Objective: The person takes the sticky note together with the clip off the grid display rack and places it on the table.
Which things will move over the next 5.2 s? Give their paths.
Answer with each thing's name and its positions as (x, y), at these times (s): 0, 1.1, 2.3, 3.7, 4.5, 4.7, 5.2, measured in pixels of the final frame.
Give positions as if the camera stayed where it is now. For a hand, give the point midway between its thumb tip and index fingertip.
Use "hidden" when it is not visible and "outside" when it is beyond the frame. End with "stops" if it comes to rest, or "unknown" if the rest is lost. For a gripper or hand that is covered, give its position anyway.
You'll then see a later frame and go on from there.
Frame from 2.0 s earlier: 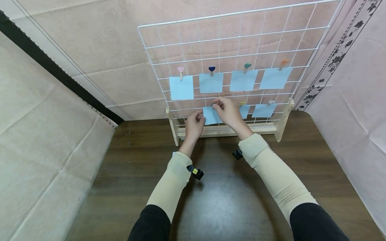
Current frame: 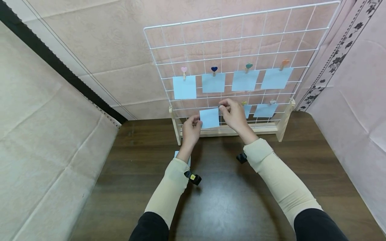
light blue sticky note: (209, 118) (208, 122) (207, 129) (205, 137) (203, 143) (203, 145) (203, 148)
teal heart clip: (220, 108) (226, 112) (231, 115) (240, 121) (245, 123) (246, 125) (250, 128)
left hand: (199, 118) (198, 122) (196, 128) (196, 137) (195, 142) (195, 144) (194, 148)
right hand: (218, 104) (224, 108) (229, 111) (238, 117) (244, 120) (246, 122) (249, 124)

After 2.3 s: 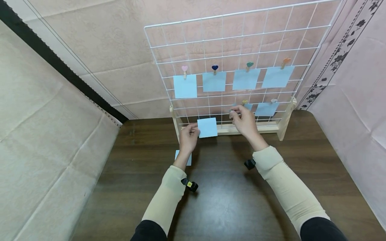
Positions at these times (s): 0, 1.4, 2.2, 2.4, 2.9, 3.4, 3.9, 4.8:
light blue sticky note: (207, 128) (206, 136) (204, 142) (204, 144) (204, 147) (204, 151) (204, 152) (203, 156)
teal heart clip: (232, 114) (241, 120) (246, 122) (247, 124) (251, 127) (254, 131) (258, 135) (267, 141)
left hand: (197, 127) (197, 136) (196, 142) (195, 143) (195, 147) (195, 150) (195, 152) (193, 153)
right hand: (230, 110) (239, 116) (245, 119) (246, 121) (250, 123) (254, 127) (258, 131) (266, 137)

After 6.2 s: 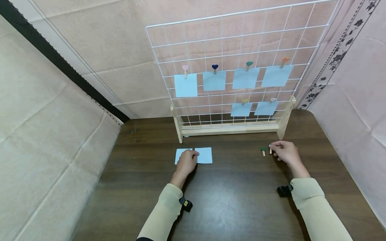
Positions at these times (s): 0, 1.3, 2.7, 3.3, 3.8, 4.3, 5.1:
left hand: (197, 154) (196, 157) (207, 147) (212, 143) (217, 138) (218, 131) (224, 123)
right hand: (269, 145) (267, 146) (261, 135) (254, 123) (254, 117) (251, 110) (250, 102)

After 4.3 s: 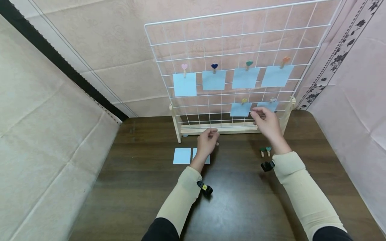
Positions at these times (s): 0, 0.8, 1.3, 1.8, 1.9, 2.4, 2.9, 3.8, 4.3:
left hand: (217, 131) (223, 123) (226, 119) (228, 116) (228, 114) (230, 111) stops
right hand: (251, 110) (249, 102) (247, 99) (246, 98) (245, 97) (245, 97) (243, 97) stops

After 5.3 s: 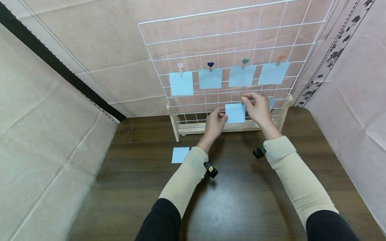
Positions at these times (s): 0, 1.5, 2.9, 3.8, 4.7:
light blue sticky note: (235, 113) (233, 121) (229, 130) (223, 138) (222, 145)
yellow heart clip: (243, 100) (248, 107) (255, 117) (262, 127) (267, 134)
left hand: (225, 111) (223, 119) (218, 129) (214, 136) (212, 141)
right hand: (242, 96) (247, 103) (253, 113) (261, 122) (267, 131)

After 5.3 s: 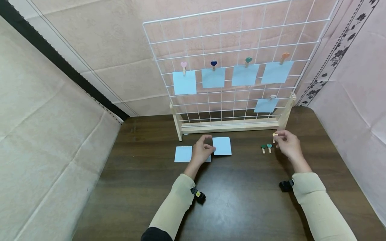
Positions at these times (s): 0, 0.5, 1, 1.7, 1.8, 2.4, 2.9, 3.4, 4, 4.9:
light blue sticky note: (222, 146) (222, 149) (222, 151) (223, 153) (223, 152) (222, 151) (222, 151) (222, 152) (225, 153) (225, 153)
yellow heart clip: (274, 138) (276, 140) (276, 142) (276, 145) stops
left hand: (213, 142) (215, 147) (215, 150) (216, 151) (216, 151) (216, 151) (216, 152) (216, 151) (220, 150) (230, 143)
right hand: (274, 134) (274, 136) (275, 139) (276, 141) (276, 142) (275, 142) (274, 144) (274, 143) (276, 141) (274, 135)

